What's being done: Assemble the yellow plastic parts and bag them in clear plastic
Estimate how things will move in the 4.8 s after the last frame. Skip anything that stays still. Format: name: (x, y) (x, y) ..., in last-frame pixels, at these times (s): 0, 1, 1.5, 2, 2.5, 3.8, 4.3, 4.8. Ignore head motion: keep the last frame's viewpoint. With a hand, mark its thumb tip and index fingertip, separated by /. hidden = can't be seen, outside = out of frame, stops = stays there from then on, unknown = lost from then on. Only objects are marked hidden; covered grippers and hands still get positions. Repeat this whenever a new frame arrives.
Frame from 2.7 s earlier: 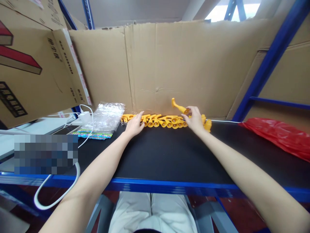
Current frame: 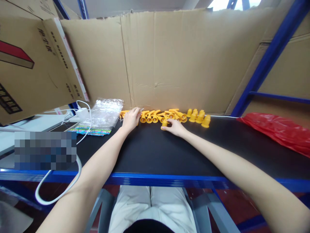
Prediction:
yellow plastic handle with spring: (138, 114) (146, 119) (147, 118) (150, 120) stops
yellow plastic cone: (165, 124) (163, 123) (163, 122) (163, 121) (163, 120) stops
left hand: (141, 113)/(141, 111) (144, 120)/(150, 118) (146, 119)/(151, 118) (150, 122)/(149, 117) stops
right hand: (162, 127)/(164, 122) (161, 125)/(159, 120) (162, 125)/(160, 120) (162, 124)/(160, 119) (164, 123)/(161, 118) (165, 116)/(163, 120) stops

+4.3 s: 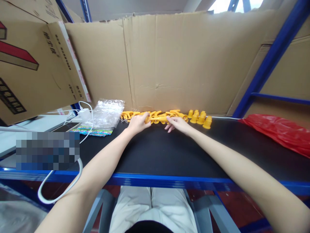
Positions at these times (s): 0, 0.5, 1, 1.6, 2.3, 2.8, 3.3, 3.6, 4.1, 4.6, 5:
yellow plastic handle with spring: (150, 119) (150, 119) (150, 119) (150, 119) (150, 119) (168, 102) (172, 109) stops
yellow plastic cone: (163, 119) (163, 120) (162, 120) (163, 119) (163, 119) (176, 106) (177, 113) (175, 114) (175, 114) (175, 114) hidden
yellow plastic handle with spring: hidden hidden hidden hidden hidden (137, 123) (137, 123) (137, 123) (137, 123) (139, 110) (148, 124)
yellow plastic cone: hidden hidden hidden hidden hidden hidden hidden hidden hidden (185, 120) (175, 125)
left hand: (150, 122)/(149, 116) (150, 123)/(149, 117) (149, 122)/(149, 117) (149, 122)/(148, 116) (149, 122)/(149, 115) (132, 122)/(135, 116) (133, 125)/(140, 120) (134, 126)/(140, 122) (135, 125)/(140, 123) (142, 110)/(143, 106) (149, 123)/(149, 123)
right hand: (166, 116)/(164, 123) (166, 116)/(166, 123) (165, 121)/(165, 122) (165, 121)/(164, 117) (165, 123)/(163, 117) (178, 109)/(176, 103) (181, 114)/(175, 111) (179, 119)/(175, 112) (193, 119)/(191, 115) (178, 123)/(181, 117) (173, 126)/(171, 119)

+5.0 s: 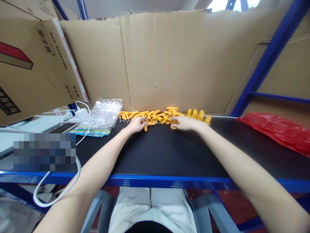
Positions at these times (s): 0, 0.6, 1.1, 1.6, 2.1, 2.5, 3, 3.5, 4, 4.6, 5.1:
yellow plastic cone: (174, 124) (169, 125) (168, 124) (167, 122) (162, 121) stops
right hand: (172, 125)/(170, 119) (166, 130)/(167, 124) (168, 128)/(166, 123) (168, 126)/(166, 122) (163, 124)/(159, 119) (164, 125)/(160, 116) (165, 116)/(163, 117) (165, 114)/(166, 125) (164, 120)/(164, 119) (163, 123)/(164, 118) (163, 119)/(164, 121)

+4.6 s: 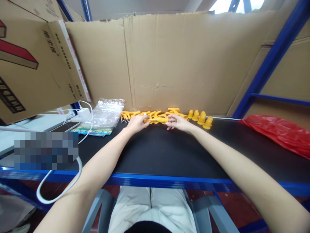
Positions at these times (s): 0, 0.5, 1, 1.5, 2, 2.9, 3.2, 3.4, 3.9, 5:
yellow plastic handle with spring: (150, 120) (150, 120) (150, 120) (150, 120) (149, 119) (159, 107) (164, 113) hidden hidden hidden
yellow plastic cone: (163, 120) (162, 120) (163, 119) (162, 120) (161, 119) (167, 110) hidden hidden hidden hidden
yellow plastic handle with spring: hidden hidden hidden hidden hidden hidden hidden hidden (130, 116) (137, 121)
left hand: (150, 121)/(149, 119) (151, 122)/(150, 120) (151, 122)/(150, 119) (151, 122)/(150, 119) (149, 122)/(150, 117) (134, 122)/(133, 116) (133, 121)/(133, 118) (132, 121)/(133, 119) (129, 119)/(131, 117) (138, 114)/(133, 109)
right hand: (165, 123)/(165, 119) (165, 119)/(165, 121) (164, 120)/(167, 120) (164, 121)/(167, 120) (162, 123)/(166, 119) (168, 111)/(166, 108) (168, 117)/(168, 115) (166, 121)/(167, 115) (188, 108)/(187, 104) (189, 122)/(192, 120)

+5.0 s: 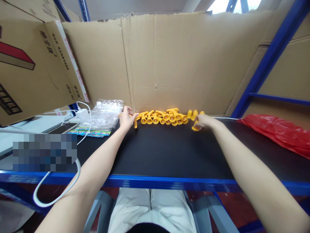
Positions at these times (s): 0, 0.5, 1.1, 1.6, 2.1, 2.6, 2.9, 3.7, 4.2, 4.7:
yellow plastic handle with spring: (136, 122) (137, 121) (138, 115) (147, 118) (147, 119) (151, 121) stops
yellow plastic cone: (197, 126) (192, 124) (186, 111) (168, 118) (168, 117) (164, 121) stops
left hand: (137, 114)/(132, 110) (140, 119)/(137, 121) (140, 117)/(139, 114) (148, 121)/(147, 118) (146, 122)/(145, 119) (151, 123)/(150, 120) stops
right hand: (188, 122)/(191, 119) (187, 126)/(194, 125) (188, 114)/(187, 110) (169, 122)/(166, 115) (171, 121)/(169, 115) (166, 124)/(163, 119) (167, 124)/(165, 116) (166, 117)/(166, 122) (166, 121)/(165, 117) (165, 120)/(166, 119)

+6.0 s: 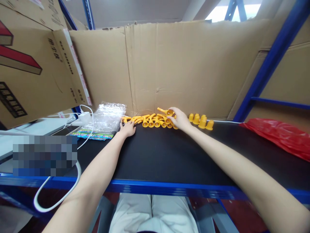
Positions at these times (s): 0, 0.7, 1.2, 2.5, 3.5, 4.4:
yellow plastic handle with spring: hidden (132, 120) (135, 125) (141, 129) (147, 124) (150, 123)
yellow plastic cone: hidden hidden (199, 124) (189, 120) (165, 123) (163, 122)
left hand: (136, 127)/(136, 122) (131, 119)/(133, 119) (134, 115)/(134, 112) (145, 126)/(141, 129) (148, 127)/(147, 128) (150, 125)/(150, 122)
right hand: (168, 117)/(168, 111) (162, 125)/(160, 119) (194, 113)/(196, 108) (189, 122)/(189, 119) (167, 126)/(165, 123) (165, 125)/(160, 121)

